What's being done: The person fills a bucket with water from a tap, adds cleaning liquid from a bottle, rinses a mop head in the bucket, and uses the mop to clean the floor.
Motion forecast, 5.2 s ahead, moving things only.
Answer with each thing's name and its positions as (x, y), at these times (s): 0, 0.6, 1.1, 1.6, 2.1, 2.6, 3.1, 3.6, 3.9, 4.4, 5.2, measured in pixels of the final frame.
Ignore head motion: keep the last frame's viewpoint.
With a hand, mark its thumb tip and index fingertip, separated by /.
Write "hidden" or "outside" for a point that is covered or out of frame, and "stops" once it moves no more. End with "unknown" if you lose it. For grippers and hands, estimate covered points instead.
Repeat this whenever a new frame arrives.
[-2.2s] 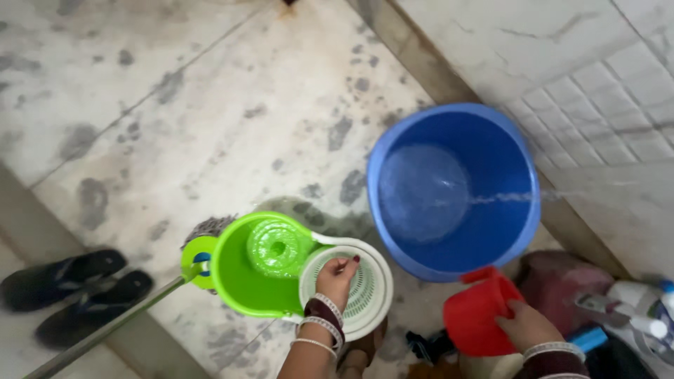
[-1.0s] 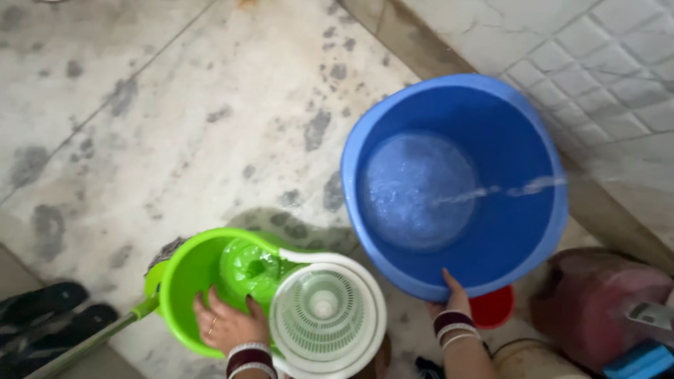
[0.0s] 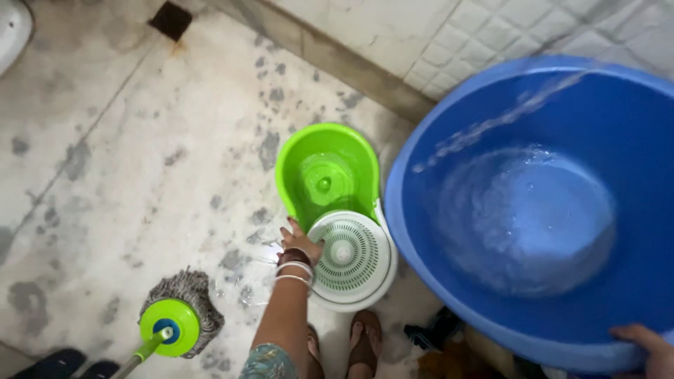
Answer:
blue plastic tub: (542, 216) outside outside hidden hidden hidden hidden outside (72, 226) (163, 159) (156, 184)
green spin-mop bucket: (334, 214) (315, 188) (315, 188) (315, 188) (315, 188) (315, 188) (315, 188) (315, 188) (324, 212) (340, 215) (375, 258)
left hand: (321, 241)/(283, 217) (401, 333)/(358, 295) outside outside (131, 287)/(103, 277) (120, 312)/(120, 293) (180, 302)/(210, 279) (102, 360)/(115, 370) (153, 289)/(116, 299) (220, 221)/(227, 223) outside/(123, 362)
right hand: (600, 321)/(620, 322) outside outside outside outside outside/(564, 306) (284, 377)/(498, 250) outside (356, 244)/(376, 219) (377, 222)/(389, 224) (362, 293)/(357, 287)

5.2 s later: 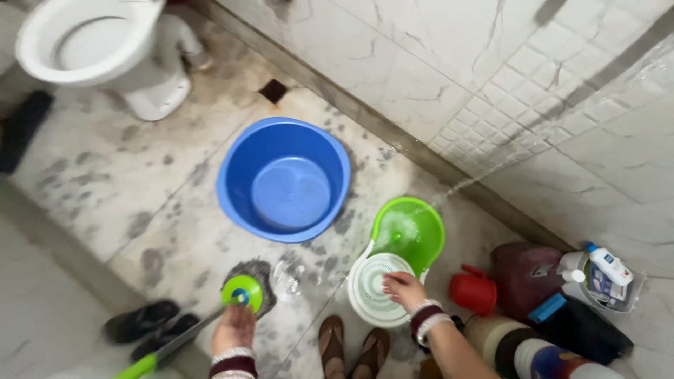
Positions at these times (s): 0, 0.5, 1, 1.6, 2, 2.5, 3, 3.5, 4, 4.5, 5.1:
green-handled spin mop: (158, 356) outside outside hidden hidden outside outside outside outside outside outside
left hand: (228, 305)/(236, 300) outside outside unknown
right hand: (388, 278)/(384, 276) outside outside (16, 356)/(72, 268) unknown

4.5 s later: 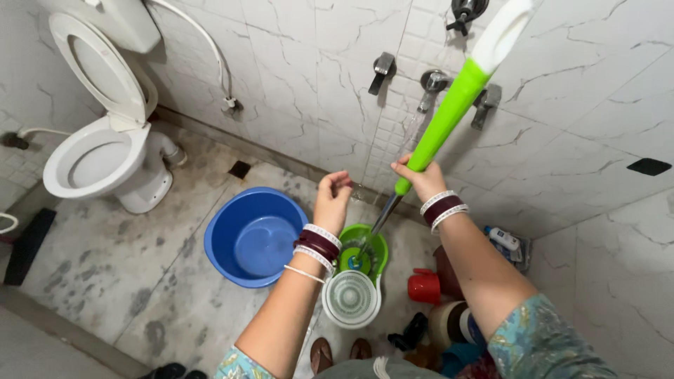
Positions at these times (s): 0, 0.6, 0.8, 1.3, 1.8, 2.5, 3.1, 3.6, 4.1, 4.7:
green-handled spin mop: (416, 163) (414, 151) (411, 155) (412, 157) (412, 151) (411, 127) (413, 136) (412, 155) (408, 166) (393, 185)
left hand: (350, 185)/(345, 171) (375, 170)/(372, 148) (377, 176)/(374, 154) (383, 168)/(380, 144) (397, 158)/(385, 131) (427, 132)/(422, 128) (425, 157)/(417, 146) (422, 172)/(416, 161) (417, 178)/(414, 171) (402, 189)/(399, 185)
right hand: (394, 166)/(401, 164) (390, 144)/(402, 149) (389, 149)/(398, 157) (390, 159)/(398, 163) (390, 150)/(400, 151) (397, 68)/(408, 82) (399, 108)/(404, 116) (400, 131)/(407, 137) (397, 145)/(403, 152) (384, 165)/(389, 167)

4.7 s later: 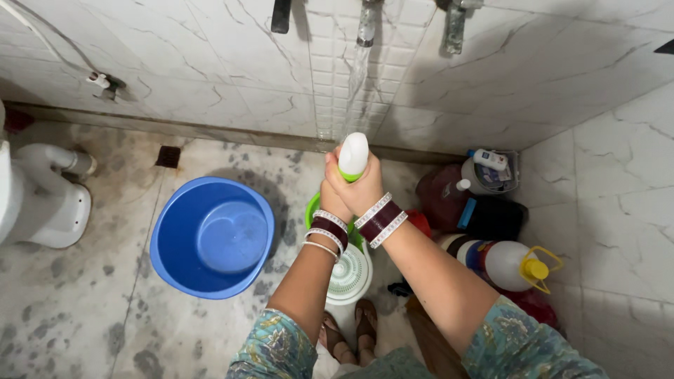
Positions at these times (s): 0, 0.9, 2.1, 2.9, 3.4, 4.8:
green-handled spin mop: (350, 177) (376, 201) (373, 168) (382, 193) (402, 202) (359, 120)
left hand: (364, 174)/(359, 166) (379, 210)/(366, 188) (402, 178)/(387, 161) (399, 184)/(390, 180) (399, 184)/(398, 183) (399, 131)/(361, 96)
right hand: (326, 160)/(336, 159) (357, 203)/(366, 200) (329, 158)/(342, 176) (360, 177)/(374, 169) (389, 187)/(397, 188) (306, 112)/(331, 146)

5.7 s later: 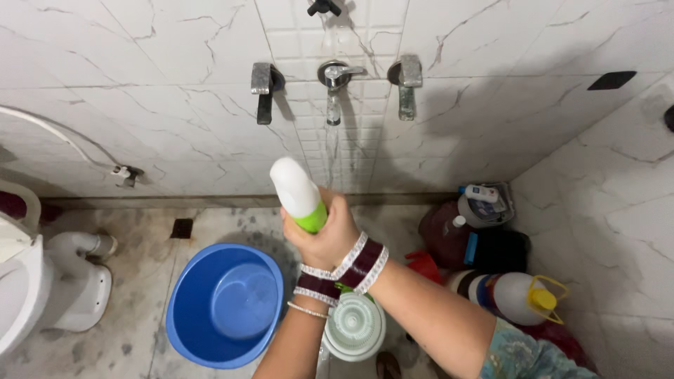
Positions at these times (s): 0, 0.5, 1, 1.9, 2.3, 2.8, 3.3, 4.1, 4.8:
green spin-mop bucket: (353, 314) (353, 314) (353, 314) (353, 314) (353, 314) (353, 314) (353, 314) (340, 311) (349, 298)
green-handled spin mop: (313, 223) (340, 222) (359, 240) (286, 250) (293, 228) (279, 235) (280, 235) (376, 252) (333, 235)
chrome tap lever: (348, 72) (348, 72) (348, 72) (348, 72) (348, 72) (344, 77) (337, 82) (341, 69) hidden
left hand: (331, 199)/(304, 194) (346, 216)/(341, 206) (368, 236)/(365, 228) (310, 245)/(306, 245) (314, 224)/(308, 225) (298, 228)/(294, 229) (300, 228)/(294, 230) (323, 322)/(305, 316) (357, 353)/(346, 354)
right hand: (284, 218)/(289, 210) (314, 216)/(321, 215) (339, 235)/(346, 231) (359, 223)/(358, 222) (363, 144)/(364, 116) (354, 106)/(353, 63) (330, 113)/(335, 90) (341, 274)/(343, 272) (322, 270)/(327, 269)

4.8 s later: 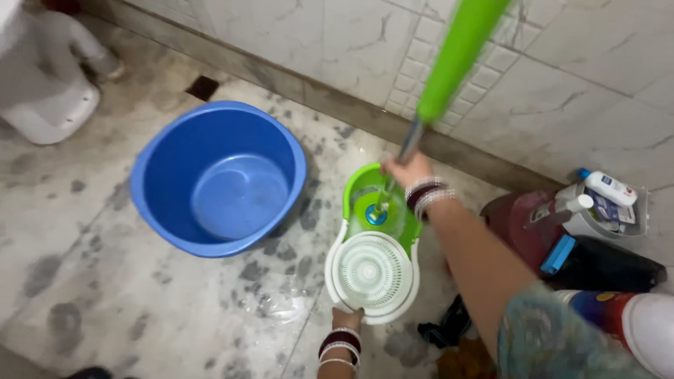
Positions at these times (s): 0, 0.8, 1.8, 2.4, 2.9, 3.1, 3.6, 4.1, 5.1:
green spin-mop bucket: (374, 242) (385, 251) outside outside outside stops
green-handled spin mop: (427, 116) (467, 133) (461, 343) outside outside outside hidden hidden hidden
left hand: (363, 310)/(344, 306) (365, 271)/(351, 277) outside outside outside unknown
right hand: (384, 163)/(388, 168) (427, 169)/(419, 179) outside outside outside outside unknown

